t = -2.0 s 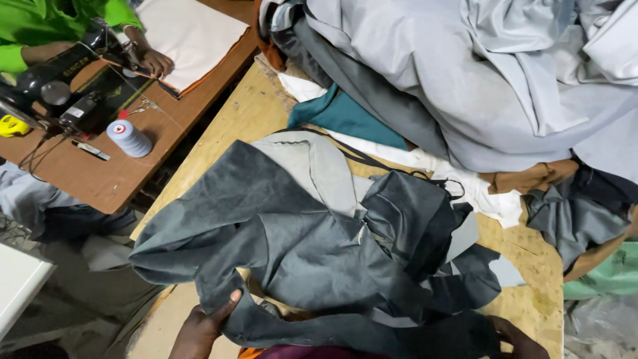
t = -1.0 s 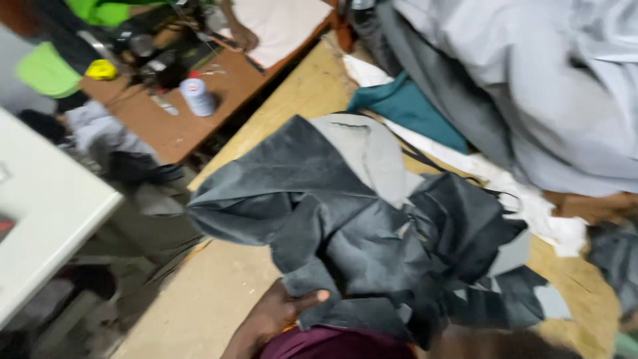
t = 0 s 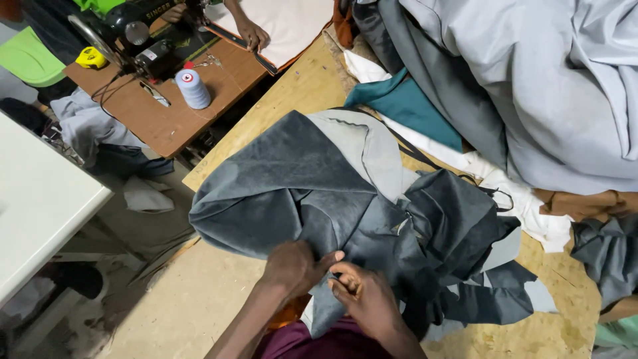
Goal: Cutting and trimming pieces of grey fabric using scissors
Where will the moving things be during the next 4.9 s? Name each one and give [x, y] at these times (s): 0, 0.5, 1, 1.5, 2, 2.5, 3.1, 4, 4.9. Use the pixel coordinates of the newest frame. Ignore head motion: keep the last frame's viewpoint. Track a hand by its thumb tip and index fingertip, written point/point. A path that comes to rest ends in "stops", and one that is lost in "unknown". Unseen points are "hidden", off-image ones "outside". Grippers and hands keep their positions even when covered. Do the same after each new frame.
grey fabric piece with pale backing: [314, 204] [316, 203] [314, 205] [318, 204] [322, 202] [318, 204] [318, 199] [321, 198] [345, 190]
left hand: [343, 253]/[303, 274] [334, 252]/[316, 274] [328, 241]/[325, 270] [311, 215]/[309, 242] [317, 217]/[317, 245] [341, 260]/[340, 255] [330, 253]/[335, 284] [322, 235]/[347, 234] [355, 289]/[338, 301]
right hand: [329, 282]/[329, 274] [334, 276]/[334, 277] [345, 266]/[344, 281] [333, 290]/[352, 297] [370, 269]/[372, 263] [379, 253]/[365, 257] [371, 274]/[369, 266] [374, 311]/[379, 297] [492, 304]/[479, 313]

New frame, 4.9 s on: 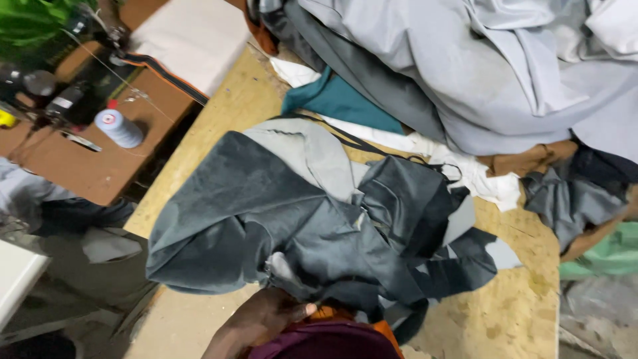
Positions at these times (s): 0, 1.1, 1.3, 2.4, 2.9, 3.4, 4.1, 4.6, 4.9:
grey fabric piece with pale backing: [274, 214] [293, 213] [307, 209] [240, 217] [239, 222] [259, 225] [284, 154] [279, 205] [270, 202]
left hand: [314, 307]/[303, 320] [347, 232]/[340, 238] [336, 222]/[323, 218] [277, 165]/[292, 203] [273, 170]/[282, 204] [316, 244]/[303, 195] outside/[87, 5] [298, 238]/[294, 209] [350, 221]/[348, 206]
right hand: [406, 314]/[398, 325] [406, 221]/[402, 217] [441, 218]/[433, 220] [311, 224]/[329, 236] [307, 232]/[327, 247] [369, 234]/[358, 225] [524, 111]/[517, 52] [353, 210]/[355, 212] [372, 195]/[359, 197]

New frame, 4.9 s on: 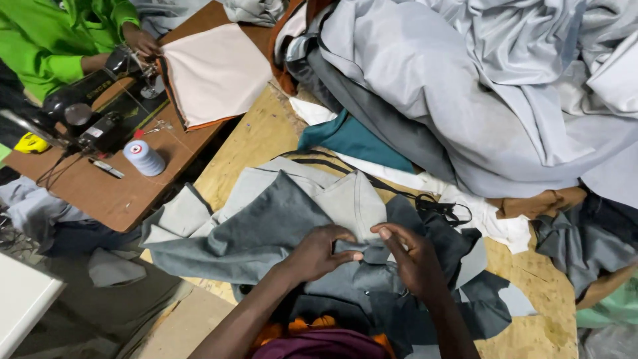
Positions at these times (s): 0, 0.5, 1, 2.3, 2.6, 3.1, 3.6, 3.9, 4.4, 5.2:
grey fabric piece with pale backing: [284, 234] [291, 234] [293, 230] [295, 241] [300, 271] [300, 280] [296, 247] [306, 255] [310, 258] [296, 261]
brass scissors with black handles: [375, 254] [375, 254] hidden [436, 306] [383, 261] [390, 316] [423, 254] [409, 228] [376, 272] [362, 255]
left hand: [362, 257]/[359, 241] [355, 250]/[352, 240] [366, 227]/[360, 225] [344, 265]/[343, 264] [351, 312]/[353, 307] [345, 317]/[344, 315] [343, 266]/[344, 263] [337, 283]/[326, 271] [320, 275]/[321, 280] [307, 287]/[304, 278]
right hand: [385, 232]/[371, 233] [412, 235]/[433, 220] [346, 280]/[350, 279] [430, 336]/[428, 323] [374, 293]/[375, 268] [391, 340]/[393, 325] [427, 268]/[428, 262] [409, 241]/[412, 238] [384, 291]/[385, 281] [361, 275]/[364, 274]

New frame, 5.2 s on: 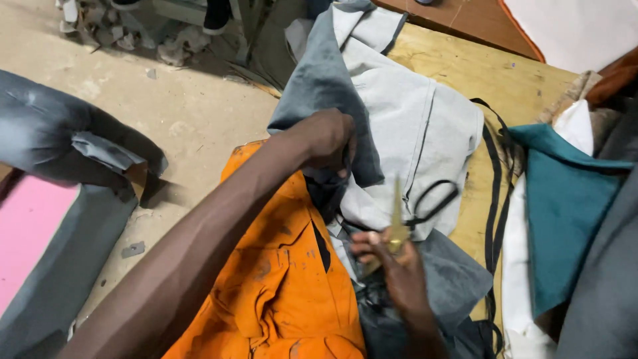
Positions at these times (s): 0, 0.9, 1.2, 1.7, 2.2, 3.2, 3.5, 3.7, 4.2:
grey fabric piece with pale backing: [369, 150] [389, 172] [399, 179] [386, 173] [372, 179] [371, 172] [373, 170] [377, 173] [374, 167]
brass scissors with black handles: [398, 234] [471, 210] [468, 176] [472, 162] [431, 201] [406, 160] [428, 226] [404, 257] [429, 169]
left hand: [339, 170]/[349, 165] [461, 146]/[466, 130] [415, 135]/[413, 128] [329, 190]/[338, 192] [320, 159]/[312, 162] [365, 200]/[356, 188] [380, 181]/[352, 166] [392, 183]/[366, 165] [341, 198]/[346, 187]
right hand: [372, 234]/[373, 241] [435, 199]/[448, 204] [429, 165]/[443, 176] [439, 166]/[455, 168] [393, 199]/[413, 201] [371, 170]/[389, 167] [414, 222]/[416, 241] [388, 251]/[399, 228] [395, 168]/[415, 165]

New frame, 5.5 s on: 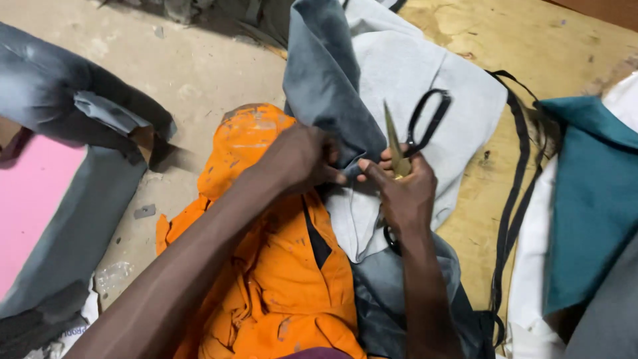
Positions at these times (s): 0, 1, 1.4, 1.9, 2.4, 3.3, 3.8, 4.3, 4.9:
grey fabric piece with pale backing: [379, 145] [364, 141] [362, 126] [367, 127] [371, 120] [361, 138] [387, 172] [489, 312] [404, 242]
brass scissors with black handles: [400, 167] [329, 241] [342, 223] [347, 223] [362, 225] [394, 226] [507, 210] [528, 203] [554, 193]
left hand: [340, 168]/[333, 163] [360, 180]/[351, 156] [368, 172]/[357, 148] [369, 173]/[358, 148] [378, 160]/[367, 138] [352, 159]/[335, 155] [349, 157]/[286, 82] outside/[358, 327] [327, 189]/[327, 180]
right hand: [358, 165]/[379, 161] [324, 246]/[325, 205] [337, 238]/[340, 191] [342, 242]/[343, 190] [363, 240]/[360, 189] [349, 204]/[380, 209] [459, 213]/[476, 209] outside [523, 198]/[548, 194]

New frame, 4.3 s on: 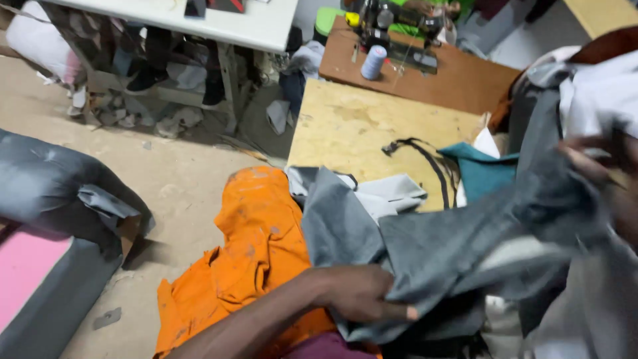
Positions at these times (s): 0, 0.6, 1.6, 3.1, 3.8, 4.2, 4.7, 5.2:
grey fabric piece with pale backing: [449, 254] [384, 243] [397, 228] [378, 175] [394, 218] [392, 258] [378, 262] [372, 237]
brass scissors with black handles: [444, 182] [455, 174] [484, 175] [405, 183] [474, 167] [443, 168] [400, 177] [386, 162]
left hand: [407, 302]/[367, 301] [318, 225]/[316, 219] [388, 172]/[382, 174] [393, 134]/[380, 124] [340, 226]/[320, 214] [325, 237]/[321, 234] [322, 227]/[320, 223] [366, 183]/[350, 174]
right hand: [574, 172]/[584, 141] [441, 180]/[453, 178] [459, 174]/[464, 160] [398, 191]/[401, 162] [449, 156]/[456, 157] [424, 167]/[435, 166] [387, 178]/[393, 173] [372, 162]/[375, 157]

